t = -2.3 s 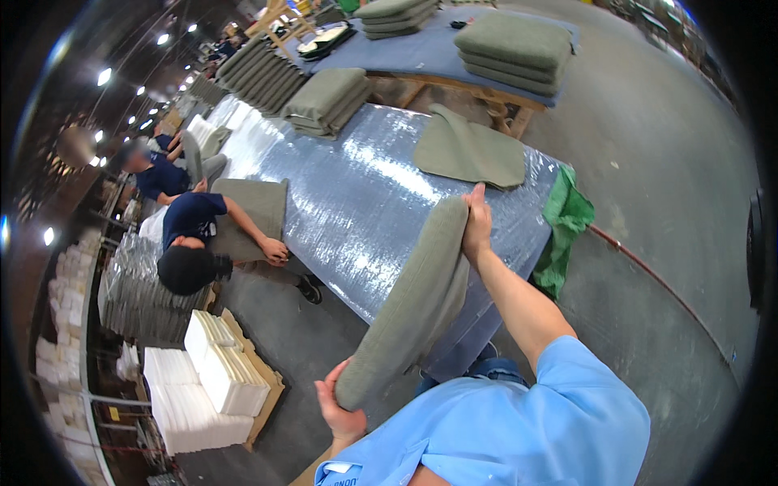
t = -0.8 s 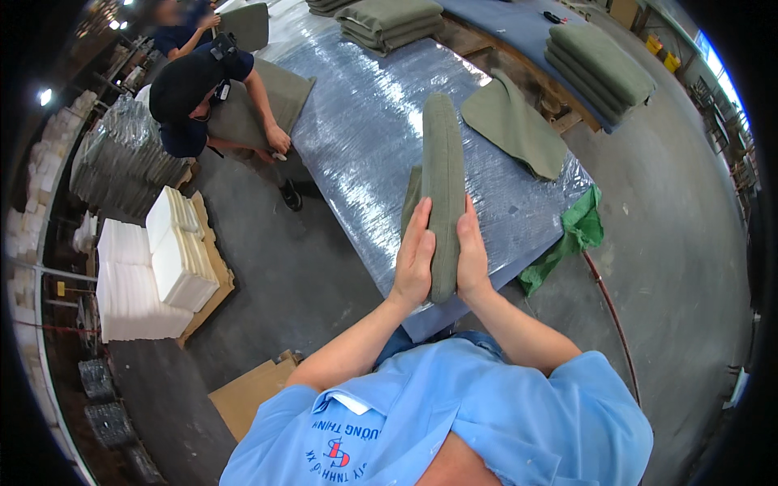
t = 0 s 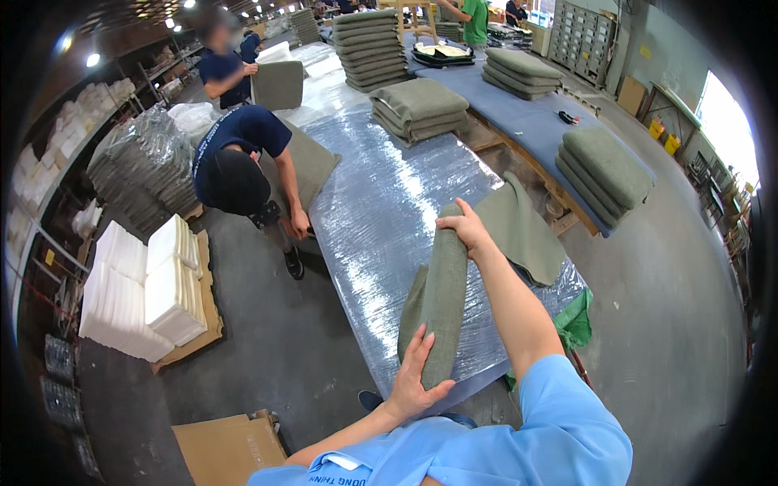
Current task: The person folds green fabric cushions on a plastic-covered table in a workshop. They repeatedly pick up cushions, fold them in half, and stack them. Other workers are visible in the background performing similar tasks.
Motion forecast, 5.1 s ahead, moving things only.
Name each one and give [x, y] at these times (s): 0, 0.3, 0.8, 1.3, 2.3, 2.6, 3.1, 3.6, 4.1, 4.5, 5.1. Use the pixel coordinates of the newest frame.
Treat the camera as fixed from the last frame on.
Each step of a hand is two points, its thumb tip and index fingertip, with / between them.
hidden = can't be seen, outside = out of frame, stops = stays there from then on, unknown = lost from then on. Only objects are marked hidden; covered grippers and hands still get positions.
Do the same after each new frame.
green fabric cushion: [440, 298] [443, 303] [442, 331] [433, 355] [436, 389] [447, 398] [444, 399] [440, 379] [435, 372] [436, 367] [447, 354]
left hand: [455, 384]/[432, 334] [458, 394]/[439, 345] [461, 374]/[426, 313] [444, 418]/[417, 354] [419, 315]/[460, 272] [463, 300]/[499, 256] [459, 328]/[495, 273] [454, 334]/[471, 285] [458, 323]/[477, 270] [455, 316]/[467, 267] [414, 380]/[429, 359]
right hand: [438, 221]/[453, 201] [454, 201]/[445, 207] [463, 223]/[448, 228] [494, 278]/[469, 284] [542, 372]/[524, 297] [536, 382]/[527, 280] [502, 379]/[520, 273] [492, 383]/[494, 283] [476, 367]/[486, 283] [480, 362]/[481, 285] [536, 328]/[504, 315]

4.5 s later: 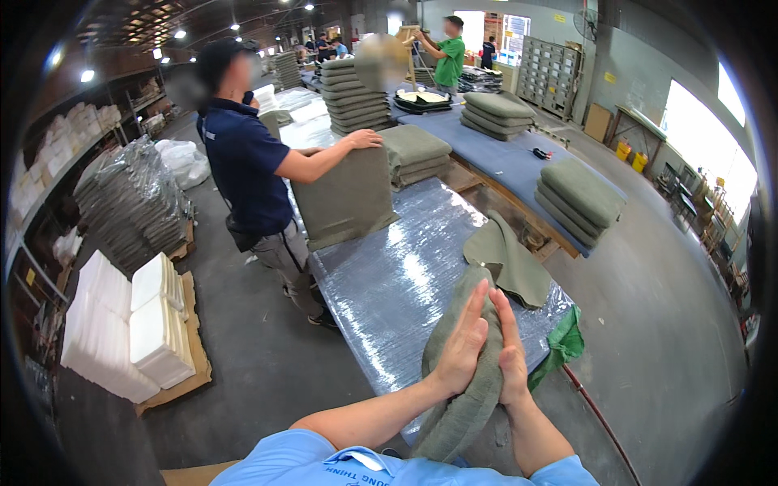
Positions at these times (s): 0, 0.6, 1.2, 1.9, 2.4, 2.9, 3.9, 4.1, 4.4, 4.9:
green fabric cushion: [472, 371] [467, 368] [447, 405] [429, 441] [429, 454] [419, 460] [437, 452] [433, 455] [431, 449] [420, 444]
left hand: [483, 323]/[482, 284] [434, 401]/[442, 381] [357, 404]/[374, 407] [347, 436]/[351, 430] [374, 432]/[356, 421] [411, 409]/[407, 385] [434, 385]/[427, 386] [432, 388]/[428, 388] [433, 384]/[426, 385] [402, 393]/[391, 399]
right hand: [517, 351]/[498, 296] [549, 322]/[517, 321] [587, 356]/[560, 357] [541, 413]/[524, 412] [479, 427]/[485, 408] [444, 399]/[447, 391] [443, 386]/[450, 387] stops

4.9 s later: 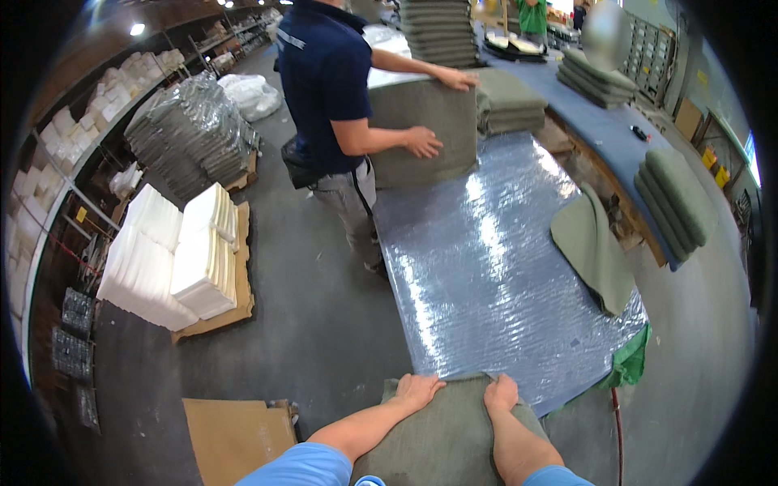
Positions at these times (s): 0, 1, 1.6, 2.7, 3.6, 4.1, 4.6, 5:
green fabric cushion: [447, 440] [456, 442] [456, 437] [479, 424] [496, 388] [498, 398] [494, 389] [488, 382]
left hand: [448, 381]/[434, 383] [388, 452]/[380, 425] [416, 402]/[388, 403] [366, 366]/[388, 374] [372, 296]/[395, 304] [367, 308]/[392, 314] [378, 307]/[411, 316] [384, 307]/[411, 313]
right hand: [496, 381]/[498, 378] [516, 472]/[542, 450] [512, 424]/[527, 434] [615, 423]/[589, 415] [599, 423]/[584, 394] [592, 439]/[582, 416] [607, 414]/[585, 398] [620, 405]/[595, 389]

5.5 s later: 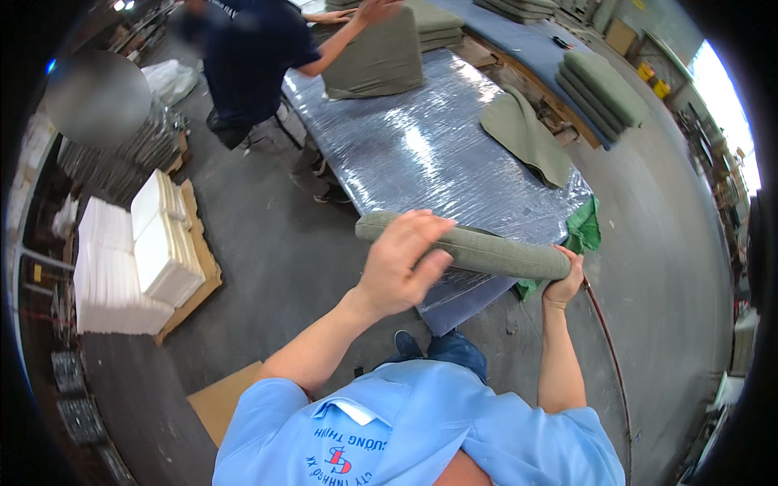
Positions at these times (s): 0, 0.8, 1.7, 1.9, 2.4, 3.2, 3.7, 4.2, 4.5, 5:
green fabric cushion: [468, 249] [472, 234] [445, 295] [444, 304] [441, 309] [442, 300] [446, 290] [448, 288] [446, 273] [446, 282]
left hand: [442, 257]/[446, 218] [441, 237]/[427, 199] [402, 291]/[405, 275] [410, 272]/[406, 258] [409, 255]/[403, 242] [432, 238]/[421, 226] [436, 227]/[430, 225] [438, 223]/[432, 220] [410, 264]/[387, 241] [410, 262]/[372, 253]
right hand: [584, 256]/[558, 246] [492, 243]/[513, 216] [496, 312]/[506, 289] [485, 290]/[498, 270] [484, 264]/[494, 252] [466, 238]/[471, 234] [459, 241]/[467, 241] [458, 238]/[465, 237] [490, 263]/[510, 243] [493, 281]/[525, 282]

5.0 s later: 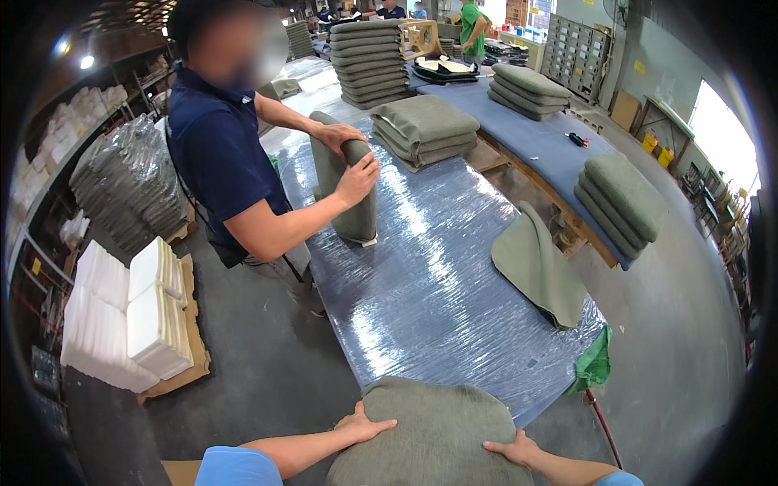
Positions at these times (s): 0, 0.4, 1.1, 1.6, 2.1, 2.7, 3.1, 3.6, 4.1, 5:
green fabric cushion: [433, 442] [430, 443] [431, 440] [430, 443] [428, 440] [428, 438] [438, 435] [435, 431] [418, 434] [459, 425]
left hand: [396, 423]/[358, 403] [395, 412]/[356, 394] [394, 398]/[355, 385] [391, 394]/[353, 384] [391, 395]/[354, 385] [385, 392]/[360, 374] [387, 464]/[391, 454] [361, 447]/[364, 448] [363, 426]/[375, 423] [343, 391]/[356, 390]
right hand: [482, 445]/[519, 435] [480, 425]/[510, 427] [484, 403]/[505, 412] [486, 401]/[507, 410] [486, 402]/[506, 411] [483, 403]/[504, 399] [429, 467]/[417, 442] [413, 429]/[404, 413] [415, 409]/[409, 397] [577, 398]/[542, 401]

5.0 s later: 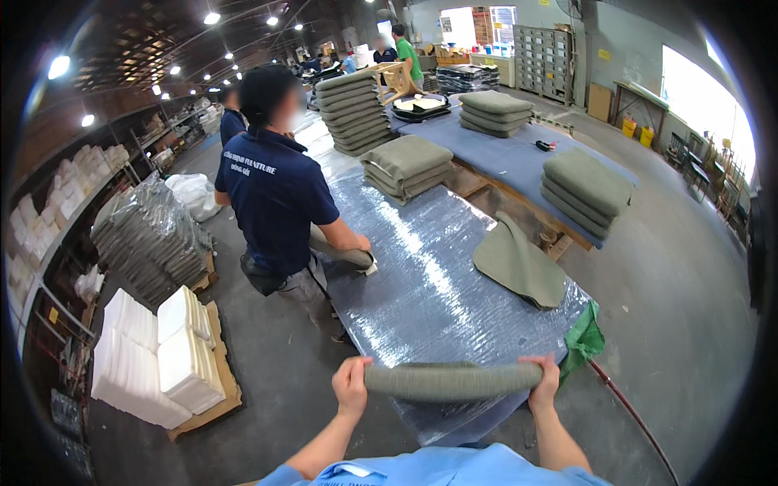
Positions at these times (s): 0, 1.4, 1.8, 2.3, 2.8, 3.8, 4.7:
green fabric cushion: [452, 383] [444, 386] [434, 382] [439, 375] [442, 374] [456, 386] [451, 360]
left hand: [359, 361]/[370, 362] [360, 292]/[386, 296] [433, 358]/[416, 336] [431, 346]/[413, 328] [421, 282]/[437, 279] [429, 332]/[437, 330] [432, 352]/[433, 332]
right hand: [555, 353]/[527, 362] [526, 426]/[514, 421] [444, 417]/[450, 391] [456, 311]/[447, 306] [455, 277]/[437, 275] [450, 334]/[434, 337] [475, 345]/[465, 336]

